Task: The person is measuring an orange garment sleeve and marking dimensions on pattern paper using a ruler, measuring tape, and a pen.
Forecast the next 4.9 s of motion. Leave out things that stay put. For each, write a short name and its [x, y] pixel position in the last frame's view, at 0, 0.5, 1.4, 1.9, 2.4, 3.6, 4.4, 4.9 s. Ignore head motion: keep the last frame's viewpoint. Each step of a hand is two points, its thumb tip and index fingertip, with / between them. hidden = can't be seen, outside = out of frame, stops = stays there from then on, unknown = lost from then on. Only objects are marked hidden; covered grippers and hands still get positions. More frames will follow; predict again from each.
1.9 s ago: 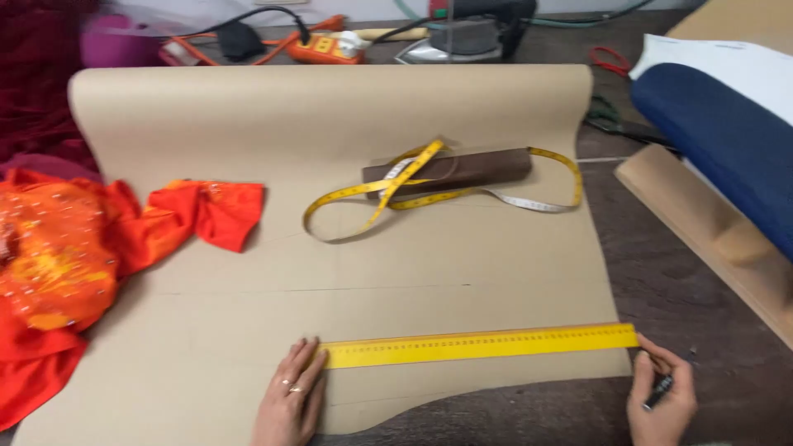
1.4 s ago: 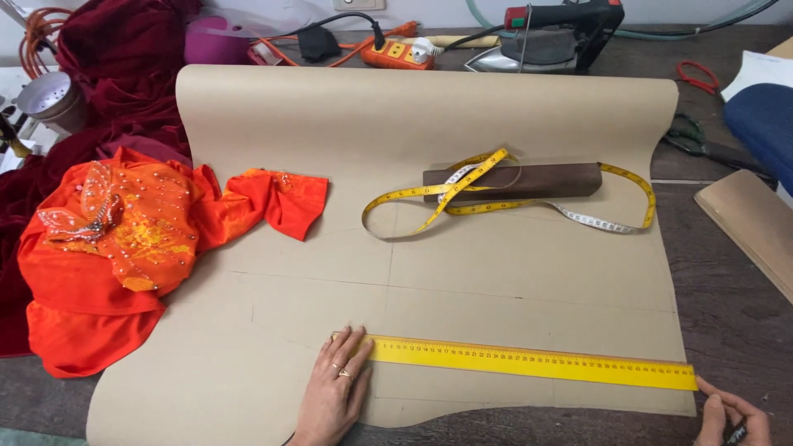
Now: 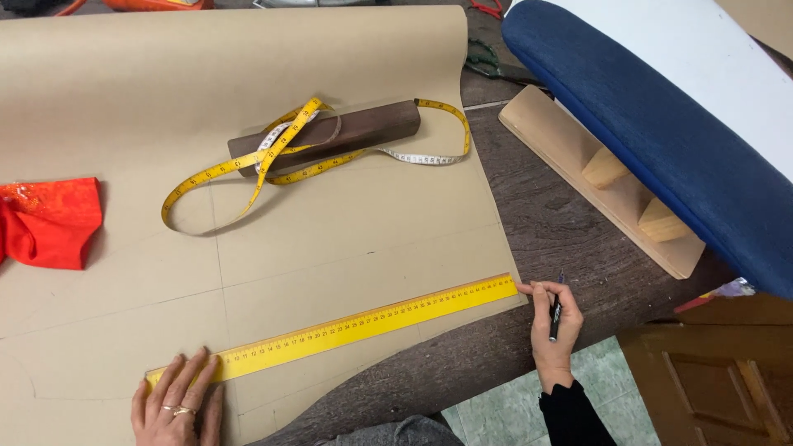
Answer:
yellow ruler: [337, 332] [368, 336] hidden hidden [422, 265] [414, 278] [305, 299] [295, 348]
black pen: [556, 313] [539, 315] hidden hidden [508, 280] [496, 286] [382, 300] [435, 275]
left hand: [215, 382]/[213, 358] [264, 394]/[243, 359] [258, 213]/[252, 196] [76, 301]/[34, 267] [133, 313]/[89, 274] [231, 371]/[213, 340] [141, 373]/[114, 350] [228, 308]/[210, 322]
right hand: [539, 286]/[533, 289] [512, 302]/[517, 283] unknown

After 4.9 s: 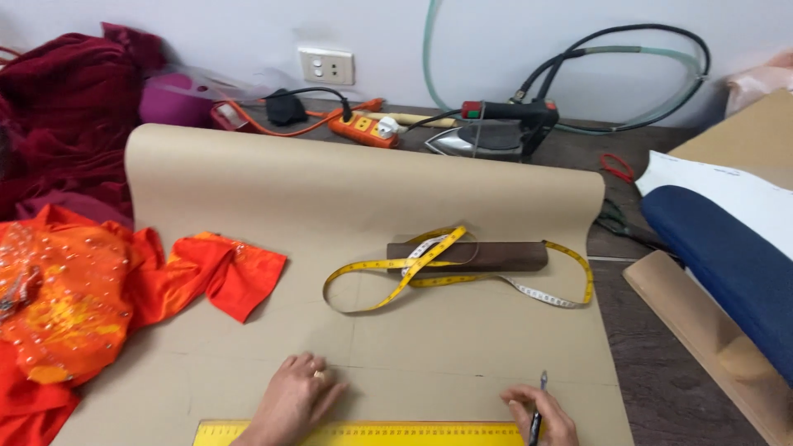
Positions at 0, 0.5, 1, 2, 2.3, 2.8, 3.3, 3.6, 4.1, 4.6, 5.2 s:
yellow and white measuring tape: [428, 263] [428, 263] [430, 269] [454, 277] [452, 282] [446, 294] [451, 298] stops
black pen: [538, 414] [586, 303] [544, 262] [538, 240] [453, 361] [468, 390] [401, 377] [392, 369] stops
left hand: [346, 380]/[328, 387] [420, 289]/[416, 280] [349, 312]/[351, 305] [416, 283]/[424, 280] [410, 341]/[419, 329] [327, 381]/[332, 357] [219, 364]/[199, 374] [231, 383]/[207, 359] [226, 384]/[199, 359] stops
right hand: [514, 397]/[508, 394] [577, 299]/[566, 291] [529, 256]/[536, 271] [502, 242]/[506, 239] [435, 364]/[434, 360] [441, 405]/[448, 401] [385, 381]/[396, 393] [379, 374]/[391, 386] stops

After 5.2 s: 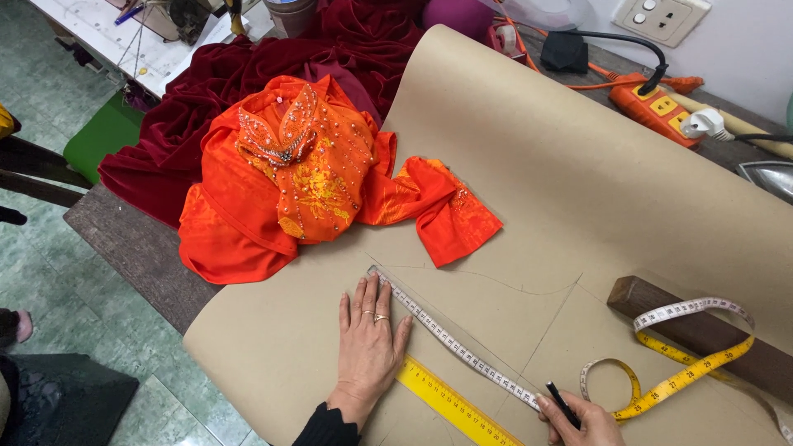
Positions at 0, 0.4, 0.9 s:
yellow and white measuring tape: [669, 385] [669, 386] outside
black pen: [563, 405] [559, 407] outside
left hand: [410, 318]/[388, 283] [404, 318]/[386, 286] [397, 306]/[390, 286]
right hand: [538, 397]/[538, 418] [540, 402]/[547, 425] outside

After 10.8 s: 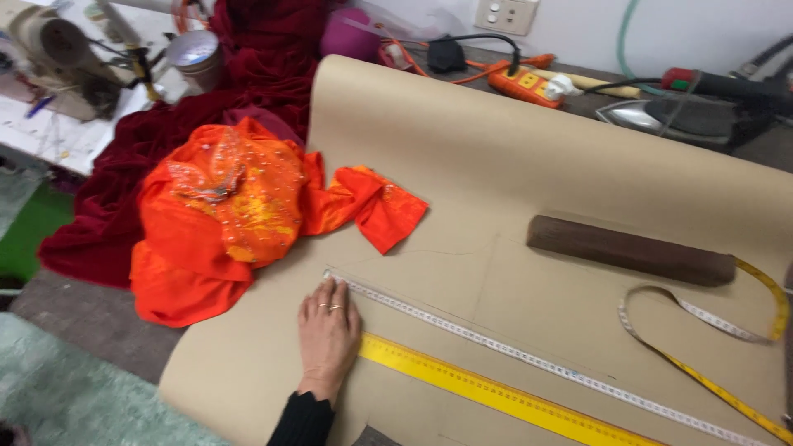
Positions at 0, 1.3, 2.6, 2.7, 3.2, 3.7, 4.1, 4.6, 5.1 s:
yellow ruler: [493, 395] [529, 311] [548, 335] [542, 334] [532, 331] [529, 327] [530, 328] [535, 329] [547, 333]
yellow and white measuring tape: [663, 356] [659, 233] stops
left hand: [351, 307]/[343, 282] [529, 336]/[524, 299] [584, 341]/[562, 338] [578, 340]/[557, 339] [563, 338]/[544, 336] [559, 338]/[540, 335] [561, 338]/[542, 335] [568, 338]/[547, 336] [584, 342]/[559, 339]

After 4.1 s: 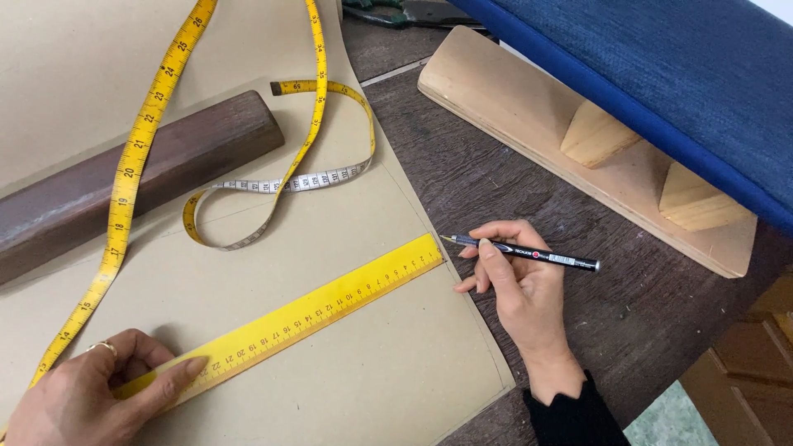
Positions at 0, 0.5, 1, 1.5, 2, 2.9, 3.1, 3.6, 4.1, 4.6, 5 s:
yellow ruler: [165, 379] [167, 379] [165, 383] [159, 386] [160, 384] [162, 380] [157, 379] [138, 385] outside outside outside
black pen: [523, 251] [525, 252] [483, 285] [475, 285] [475, 284] [514, 251] [508, 246] [479, 262] [489, 272] [483, 264] [481, 257]
left hand: [196, 366]/[165, 389] [199, 361]/[166, 389] [200, 362]/[164, 392] [198, 362]/[167, 388] [199, 361]/[166, 387] [200, 360]/[167, 385] [205, 348]/[169, 371] [186, 349]/[160, 354] outside outside outside
right hand: [483, 245]/[476, 237] [487, 248]/[476, 240] [444, 293]/[435, 284] [438, 296]/[429, 283] [437, 294]/[430, 282] [470, 253]/[463, 239] [481, 231]/[468, 215] [451, 242]/[434, 234] [460, 257]/[445, 251] [457, 253]/[444, 245] [460, 247]/[445, 241]

